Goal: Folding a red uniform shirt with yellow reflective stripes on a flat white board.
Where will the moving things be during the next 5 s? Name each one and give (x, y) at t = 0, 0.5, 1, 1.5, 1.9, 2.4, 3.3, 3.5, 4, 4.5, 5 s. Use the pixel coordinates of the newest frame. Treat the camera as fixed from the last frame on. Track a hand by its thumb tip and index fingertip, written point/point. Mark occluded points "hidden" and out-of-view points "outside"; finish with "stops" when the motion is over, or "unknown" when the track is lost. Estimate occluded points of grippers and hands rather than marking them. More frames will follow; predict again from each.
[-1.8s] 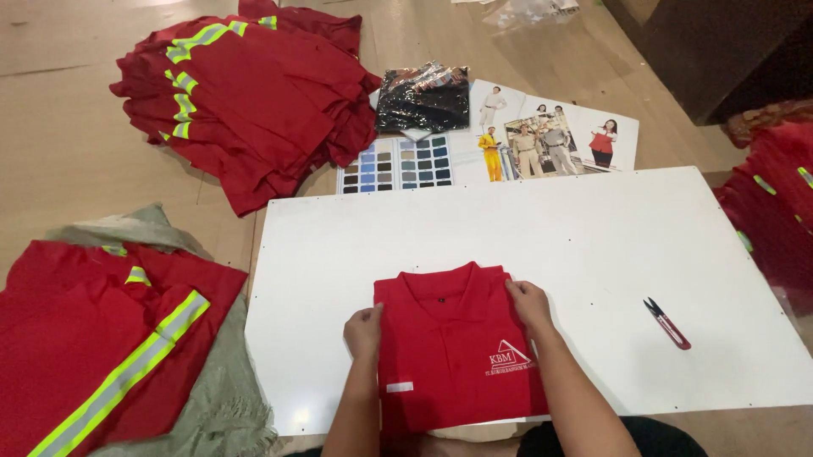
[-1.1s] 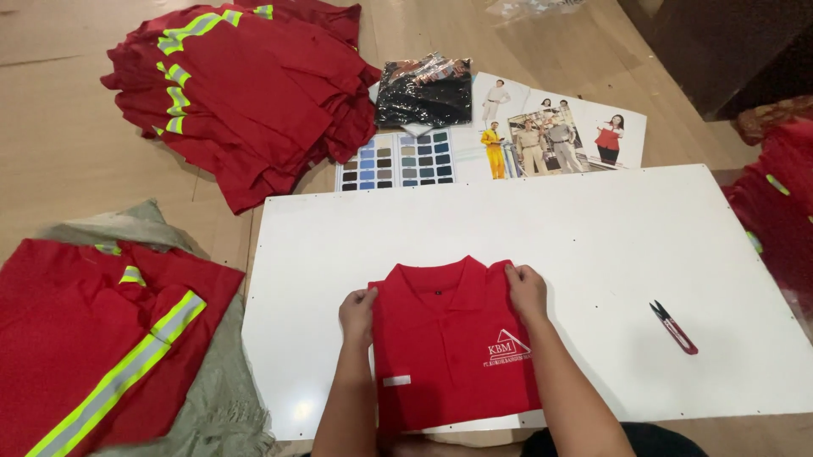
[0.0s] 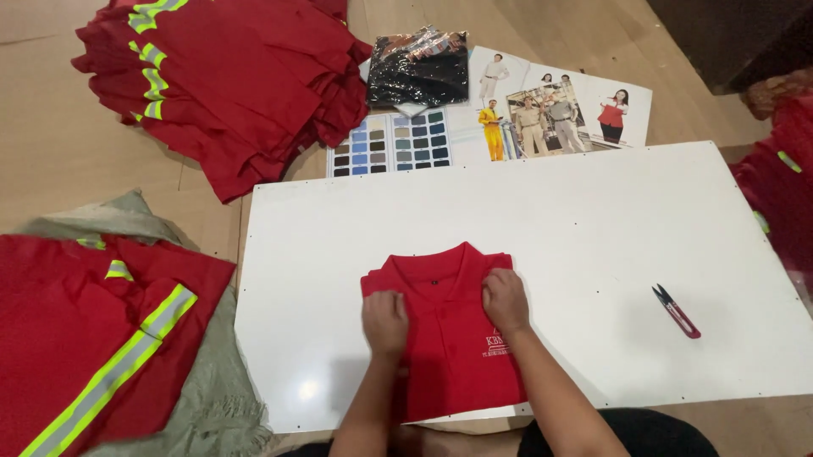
left hand: (396, 296)/(395, 299) (401, 310)/(382, 282) (391, 321)/(367, 305) (443, 390)/(434, 356) (358, 373)/(356, 370) (375, 397)/(368, 394) (366, 389)/(368, 396) (366, 391)/(366, 397) (365, 389)/(367, 394) (363, 397)/(359, 402) (366, 397)/(361, 400)
right hand: (487, 283)/(485, 281) (478, 289)/(483, 263) (476, 292)/(501, 265) (448, 379)/(455, 347) (477, 368)/(502, 341) (424, 408)/(429, 360) (461, 415)/(459, 373) (518, 373)/(525, 358) (518, 372)/(525, 377) (522, 374)/(527, 378) (513, 368)/(520, 369)

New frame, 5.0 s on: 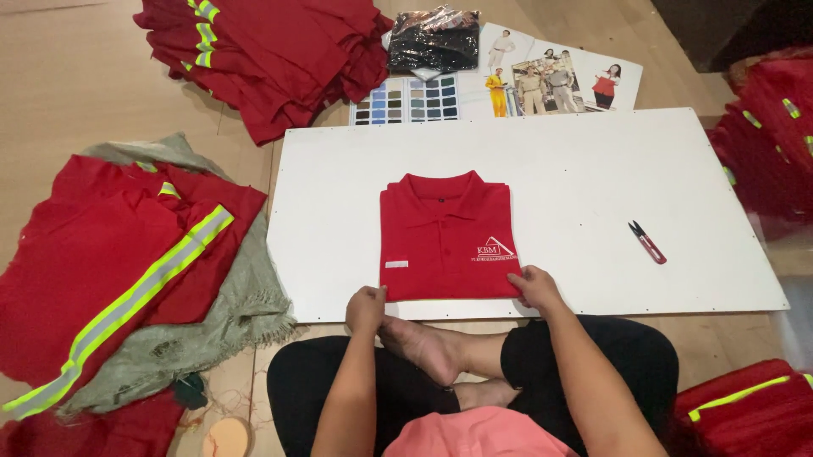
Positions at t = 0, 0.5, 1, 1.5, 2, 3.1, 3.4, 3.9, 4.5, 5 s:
folded red polo shirt with white logo: (448, 237) (445, 242) (441, 249) (261, 313) outside outside outside outside outside hidden
left hand: (383, 290)/(378, 297) (381, 267)/(372, 270) (389, 251)/(386, 254) (228, 324)/(228, 309) outside outside outside outside (114, 415)/(109, 420) (109, 337)/(110, 337)
right hand: (510, 276)/(516, 280) (511, 259)/(514, 266) (495, 251)/(499, 252) (330, 262)/(334, 254) outside outside outside outside (232, 428)/(224, 415) (242, 381)/(243, 376)

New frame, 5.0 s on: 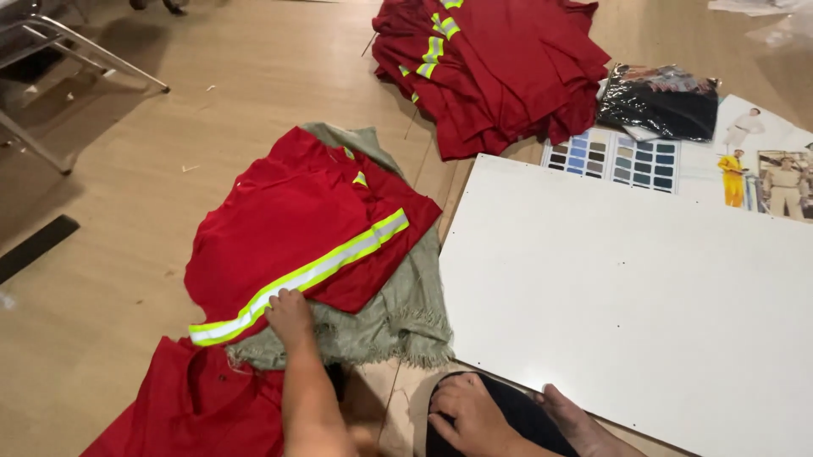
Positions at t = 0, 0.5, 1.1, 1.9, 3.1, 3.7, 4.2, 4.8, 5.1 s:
red shirt with reflective stripes and green badge: (299, 241) (307, 269) (636, 339) (748, 359) (737, 376) (741, 365) (742, 364) (732, 370) (755, 381)
left hand: (296, 302)/(296, 302) (378, 310)/(377, 313) (579, 417)/(572, 388) (590, 418)/(577, 401) (669, 385)/(661, 386) (702, 427)/(703, 433) (724, 444)/(717, 440) (582, 365)/(579, 365) (588, 366)/(588, 367)
right hand: (434, 422)/(436, 417) (431, 408)/(431, 378) (714, 365)/(728, 361) (685, 430)/(681, 411) outside/(808, 421) outside outside outside outside

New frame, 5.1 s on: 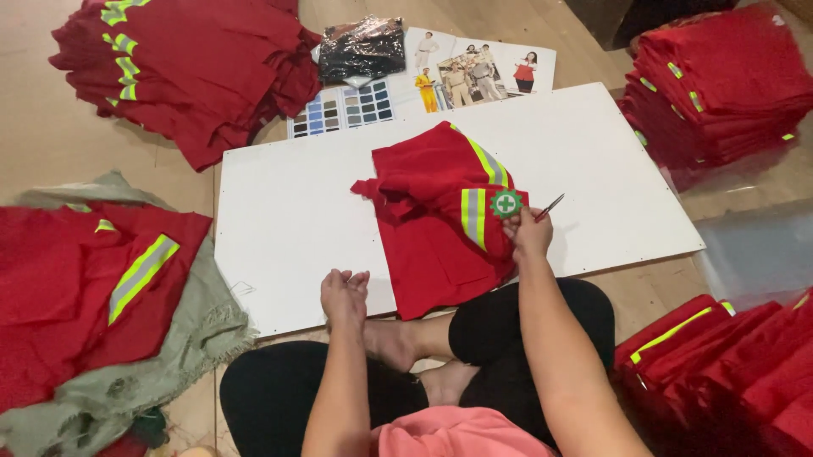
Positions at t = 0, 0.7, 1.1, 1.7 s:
red thread snips: (547, 209) (490, 212) (420, 238) (382, 236)
left hand: (330, 270)/(335, 270) (330, 214)/(324, 214) (301, 235)/(299, 237) (267, 257)/(267, 256)
right hand: (525, 207)/(526, 209) (471, 215)/(469, 205) (438, 240)/(429, 234) (410, 233)/(404, 227)

